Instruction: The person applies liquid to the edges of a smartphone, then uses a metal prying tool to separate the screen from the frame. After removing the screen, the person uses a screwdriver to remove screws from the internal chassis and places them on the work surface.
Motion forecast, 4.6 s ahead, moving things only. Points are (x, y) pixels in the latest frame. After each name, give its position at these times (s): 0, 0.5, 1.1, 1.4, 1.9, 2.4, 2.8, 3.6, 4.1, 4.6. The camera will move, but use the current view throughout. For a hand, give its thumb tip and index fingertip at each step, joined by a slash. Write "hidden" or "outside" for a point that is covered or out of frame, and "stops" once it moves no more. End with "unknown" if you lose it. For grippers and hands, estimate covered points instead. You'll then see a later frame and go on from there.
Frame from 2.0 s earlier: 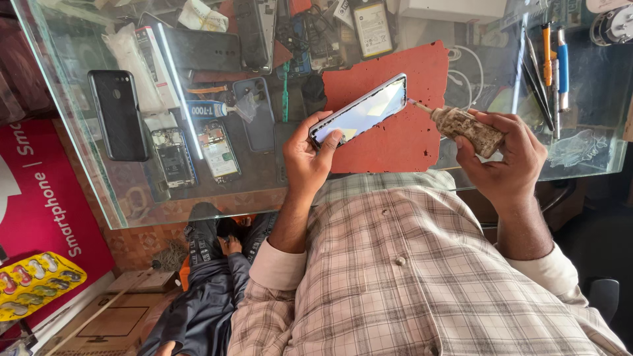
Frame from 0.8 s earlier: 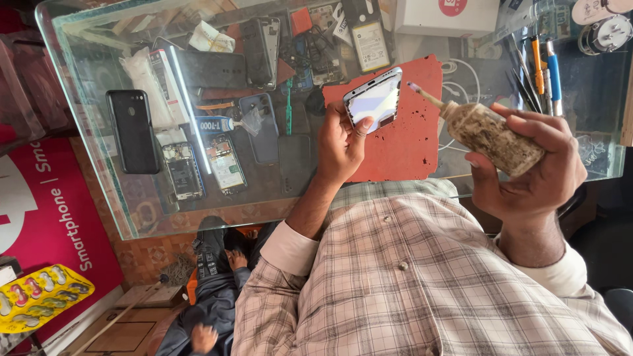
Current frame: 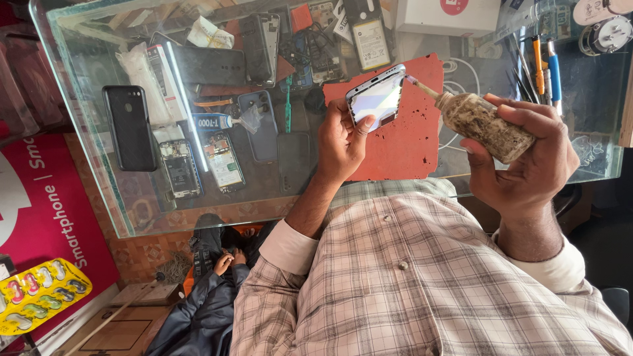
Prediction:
smartphone with iridescent white back: (376, 99) (377, 96) (383, 98) (382, 98) (380, 97) (377, 95) (371, 92) (362, 102) (361, 99) (379, 114)
dirty squeeze bottle with nozzle: (486, 127) (498, 142) (508, 123) (500, 121) (480, 123) (463, 130) (453, 136) (627, 97) (610, 74) (610, 74)
long thin metal prying tool: (531, 67) (531, 67) (531, 67) (531, 67) (531, 67) (531, 67) (531, 67) (531, 67) (531, 67) (533, 93)
left hand: (370, 119)/(360, 107) (370, 118)/(361, 105) (373, 119)/(363, 107) (373, 119)/(363, 106) (372, 118)/(362, 104) (370, 115)/(361, 102) (366, 112)/(357, 99) (354, 111)/(342, 92) (343, 125)/(319, 92) (362, 157)/(358, 121)
right hand: (457, 138)/(509, 112) (477, 153)/(508, 116) (485, 137)/(552, 108) (478, 127)/(541, 99) (464, 123)/(509, 100) (447, 132)/(481, 115) (437, 141)/(466, 121) (625, 117)/(627, 108) (620, 95)/outside (536, 63)/(537, 59)

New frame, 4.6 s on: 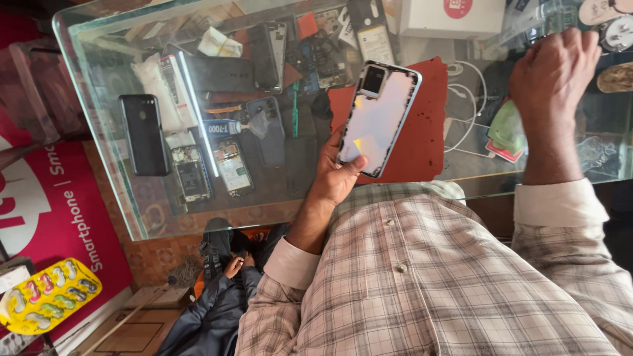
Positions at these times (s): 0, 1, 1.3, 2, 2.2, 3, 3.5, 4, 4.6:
smartphone with iridescent white back: (379, 119) (375, 130) stops
long thin metal prying tool: (530, 90) (532, 154) (502, 162) (487, 167) (486, 168) (481, 140) (486, 112) (489, 110) (484, 117)
left hand: (362, 161)/(358, 125) (395, 133)/(373, 116) (397, 133)/(373, 114) (398, 136)/(375, 114) (398, 136)/(375, 116) (396, 136)/(360, 123) (397, 140)/(362, 126) (400, 140)/(367, 124) (399, 138)/(365, 122)
right hand: (539, 64)/(539, 59) (465, 131)/(461, 120) (430, 130)/(439, 129) (429, 132)/(436, 127) (429, 129)/(435, 127) (421, 122)/(431, 123) (422, 125)/(433, 119) (428, 124)/(435, 122) (423, 126)/(433, 124)

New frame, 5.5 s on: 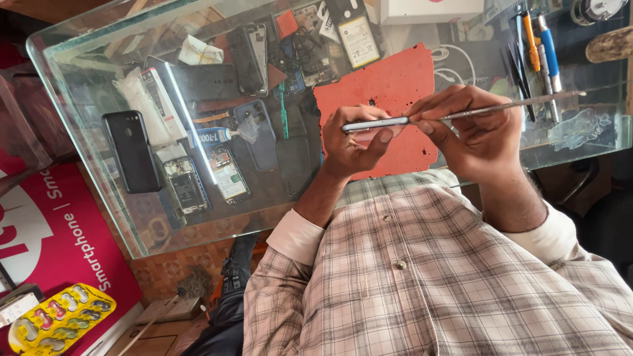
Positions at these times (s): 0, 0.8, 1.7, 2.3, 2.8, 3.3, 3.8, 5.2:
smartphone with iridescent white back: (375, 126) (382, 124) (392, 129) (373, 134) (359, 131) (357, 127) (359, 125) (355, 118)
long thin metal prying tool: (497, 107) (481, 107) (464, 110) (457, 105) (447, 105) (443, 136) (441, 127) (437, 120)
left hand: (392, 128)/(370, 117) (394, 126)/(391, 120) (384, 137)/(396, 118) (391, 129)/(376, 120) (373, 114)/(357, 109) (369, 108)/(354, 100) (363, 110)/(364, 98) (359, 122)/(353, 84)
right hand: (422, 125)/(432, 118) (416, 119)/(423, 116) (417, 121)/(423, 116) (401, 123)/(405, 119) (388, 120)/(391, 114) (385, 130)/(387, 126) (379, 131)/(381, 126) (389, 143)/(390, 139)

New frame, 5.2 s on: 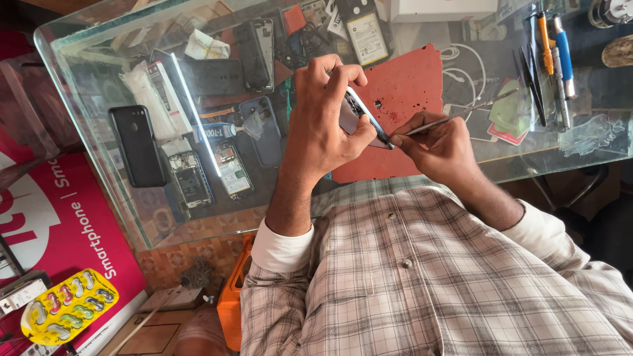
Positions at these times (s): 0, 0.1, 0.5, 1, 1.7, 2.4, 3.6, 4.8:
smartphone with iridescent white back: (362, 117) (360, 116) (357, 114) (352, 111) (344, 112) (341, 111) (367, 84) (371, 86)
long thin metal prying tool: (445, 120) (443, 126) (450, 119) (454, 127) (443, 154) (446, 142) (464, 119) (474, 136)
left hand: (365, 120)/(361, 82) (364, 119)/(357, 81) (357, 116)/(348, 81) (349, 113)/(337, 75) (359, 114)/(312, 74) (350, 114)/(310, 80) (385, 75)/(349, 21) (391, 74)/(356, 23)
right hand: (396, 142)/(397, 138) (395, 143)/(396, 139) (396, 142)/(398, 139) (397, 140)/(398, 136) (394, 144)/(398, 140) (394, 138)/(399, 137) (469, 124)/(458, 109) (400, 133)/(417, 131)

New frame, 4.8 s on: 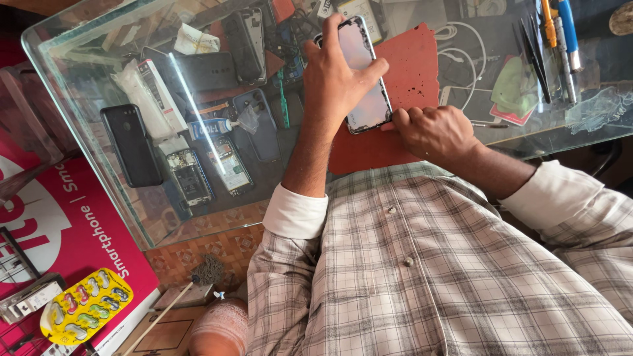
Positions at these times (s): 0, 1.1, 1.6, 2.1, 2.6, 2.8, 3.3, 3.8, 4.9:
smartphone with iridescent white back: (360, 77) (340, 66) (337, 65) (331, 63) (387, 102) (399, 99) (390, 103) (387, 106) (376, 100)
long thin metal prying tool: (473, 124) (449, 130) (447, 128) (447, 111) (524, 91) (530, 92) (516, 102) hidden (447, 140)
left hand: (380, 63)/(338, 12) (337, 45)/(300, 30) (332, 43)/(294, 28) (317, 47)/(284, 43) (324, 91)/(349, 95) (383, 122)/(346, 81) (418, 115)/(366, 84) (423, 117)/(355, 92) (408, 98)/(390, 91)
right hand: (394, 124)/(412, 121) (358, 118)/(398, 110) (360, 112)/(397, 108) (363, 105)/(394, 103) (427, 119)/(448, 108) (428, 114)/(454, 108) (413, 113)/(430, 101) (412, 114)/(428, 102) (448, 82)/(449, 90)

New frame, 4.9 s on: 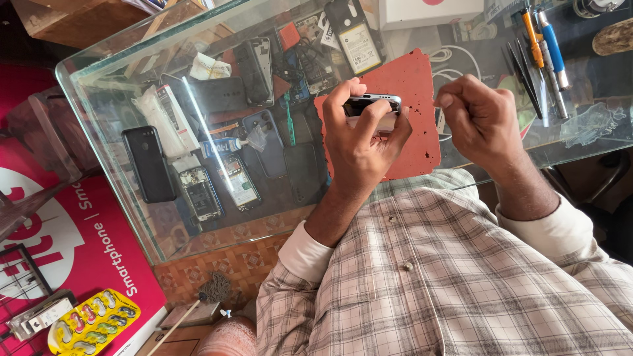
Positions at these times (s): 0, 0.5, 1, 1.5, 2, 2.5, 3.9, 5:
smartphone with iridescent white back: (374, 111) (383, 108) (378, 106) (371, 102) (370, 108) (371, 110) (373, 89) (349, 114)
long thin metal prying tool: (443, 146) (448, 138) (495, 129) (472, 117) (467, 114) (465, 126) (448, 107) (448, 139)
left hand: (404, 108)/(387, 102) (408, 108)/(397, 106) (414, 105)/(391, 110) (385, 84)/(368, 92) (379, 88)/(364, 101) (379, 92)/(364, 102) (391, 100)/(382, 96) (366, 132)/(361, 114)
right hand: (441, 93)/(443, 100) (449, 94)/(449, 61) (479, 109)/(472, 105) (423, 110)/(420, 104) (411, 111)/(418, 102) (406, 112)/(420, 114) (415, 126)/(416, 121) (389, 131)/(398, 128)

